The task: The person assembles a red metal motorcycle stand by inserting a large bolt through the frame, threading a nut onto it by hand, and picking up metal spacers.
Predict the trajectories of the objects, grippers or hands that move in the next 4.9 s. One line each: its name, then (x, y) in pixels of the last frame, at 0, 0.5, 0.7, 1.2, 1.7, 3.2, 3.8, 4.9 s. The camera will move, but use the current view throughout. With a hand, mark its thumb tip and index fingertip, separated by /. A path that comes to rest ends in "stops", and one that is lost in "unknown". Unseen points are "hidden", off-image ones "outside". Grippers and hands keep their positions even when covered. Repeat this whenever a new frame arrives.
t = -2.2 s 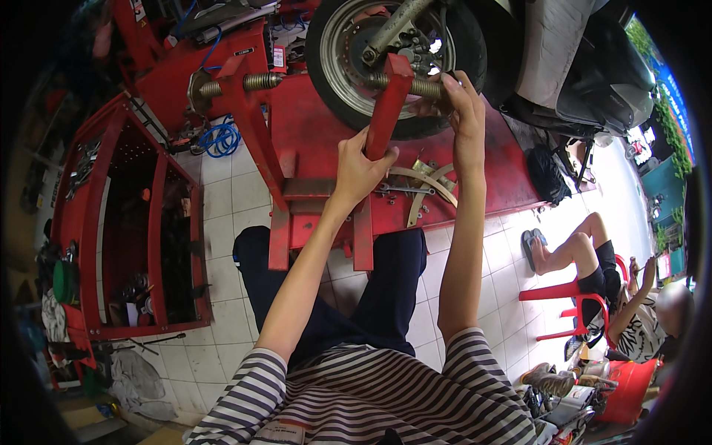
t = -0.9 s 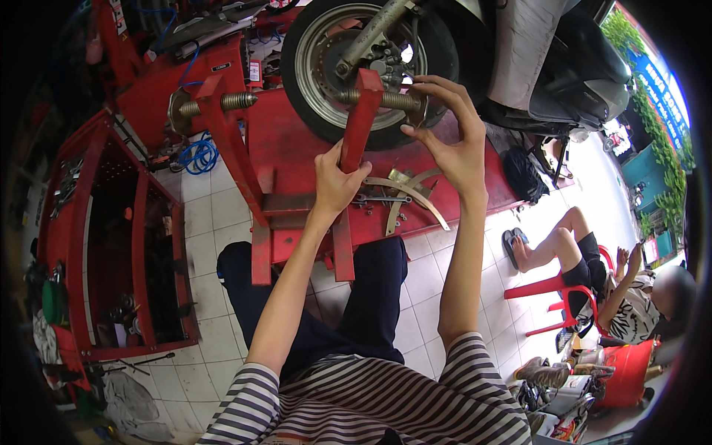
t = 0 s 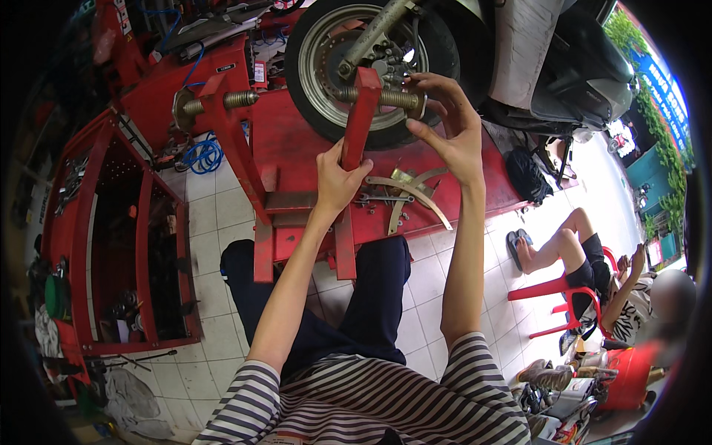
left hand: (369, 162)/(363, 146) (372, 160)/(358, 160) (374, 160)/(359, 155) (371, 164)/(362, 131) (370, 163)/(362, 137) (372, 161)/(362, 151) stops
right hand: (408, 121)/(419, 82) (424, 79)/(409, 82) (417, 108)/(424, 80) (421, 78)/(398, 90) (414, 72)/(390, 82) (405, 104)/(408, 76) (403, 122)/(412, 77) (400, 115)/(422, 69)

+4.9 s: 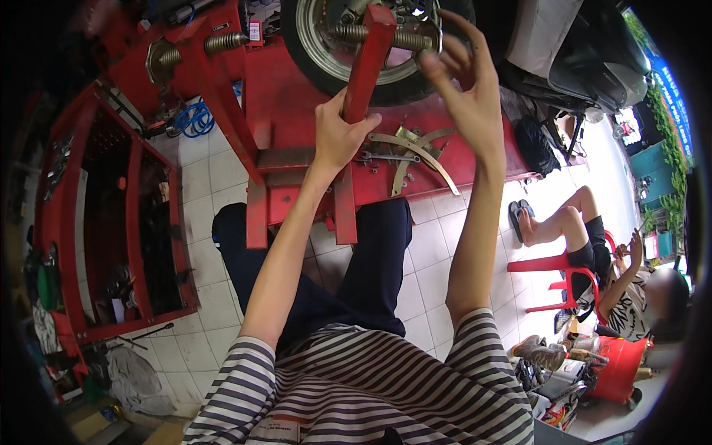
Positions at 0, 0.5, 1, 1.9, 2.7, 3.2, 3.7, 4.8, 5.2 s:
left hand: (377, 113)/(363, 111) (376, 117)/(368, 100) (374, 119)/(367, 95) (371, 115)/(359, 109) (237, 239)/(256, 250) (235, 236)/(254, 258) (232, 240)/(243, 262) (200, 358)/(208, 371) (207, 200)/(206, 207)
right hand: (414, 63)/(439, 18) (431, 43)/(441, 16) (438, 47)/(441, 25) (444, 171)/(434, 168) (385, 211)/(379, 222) (385, 208)/(378, 223) (374, 209)/(372, 222) (368, 205)/(370, 216) (373, 210)/(375, 221)

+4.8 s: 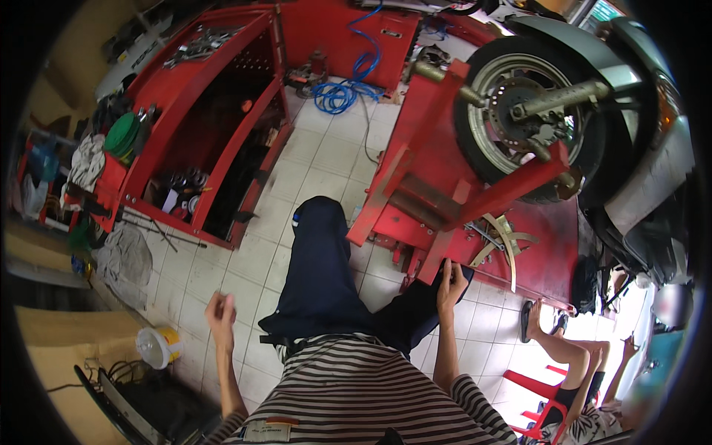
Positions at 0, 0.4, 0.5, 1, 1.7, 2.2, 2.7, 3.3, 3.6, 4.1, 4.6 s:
curved brass metal strip: (506, 241) (506, 241) (506, 241) (505, 235) (504, 238) (469, 271) (409, 225) (392, 262) (415, 251) (409, 255) (440, 243)
left hand: (232, 296)/(229, 311) (331, 176)/(324, 181) (326, 178)/(324, 186) (323, 174)/(321, 189) (336, 177)/(332, 189) (327, 186)/(324, 200) (330, 192)/(326, 203) (398, 259)/(401, 254) (414, 244)/(413, 242) (408, 255)/(410, 253) (448, 232)/(443, 238)
right hand: (448, 259)/(443, 267) (450, 265)/(445, 273) (453, 268)/(450, 274) (493, 248)/(506, 244) (512, 263)/(518, 263) (455, 300)/(456, 305) (389, 253)/(382, 258) (380, 294)/(380, 289) (412, 288)/(409, 278) (467, 225)/(472, 219) (484, 225)/(485, 223)

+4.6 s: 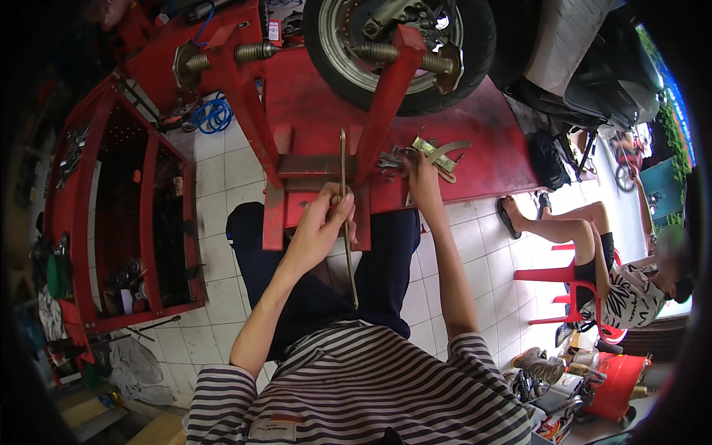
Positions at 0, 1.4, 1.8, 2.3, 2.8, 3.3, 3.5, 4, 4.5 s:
left hand: (350, 196)/(352, 203) (360, 184)/(361, 195) (360, 181)/(360, 194) (365, 184)/(364, 196) (356, 189)/(356, 196) (357, 192)/(361, 198) (359, 192)/(364, 197) (365, 184)/(371, 192) (365, 184)/(370, 193)
right hand: (404, 161)/(406, 158) (397, 126)/(396, 126) (385, 123)/(384, 122) (391, 125)/(393, 127) stops

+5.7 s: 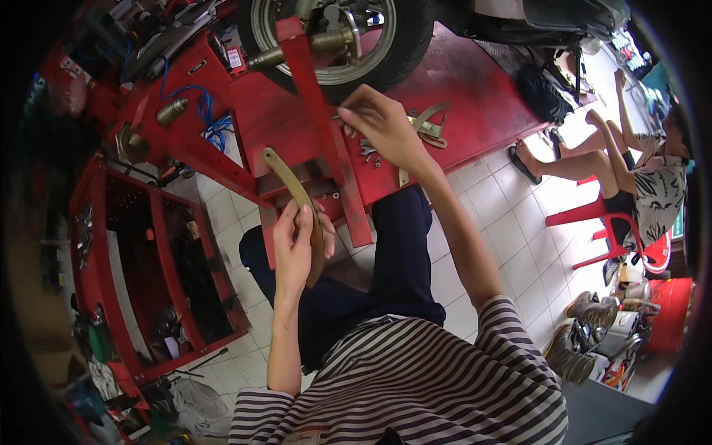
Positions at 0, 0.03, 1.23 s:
left hand: (309, 202)/(324, 209) (308, 205)/(322, 211) (312, 220)/(327, 228)

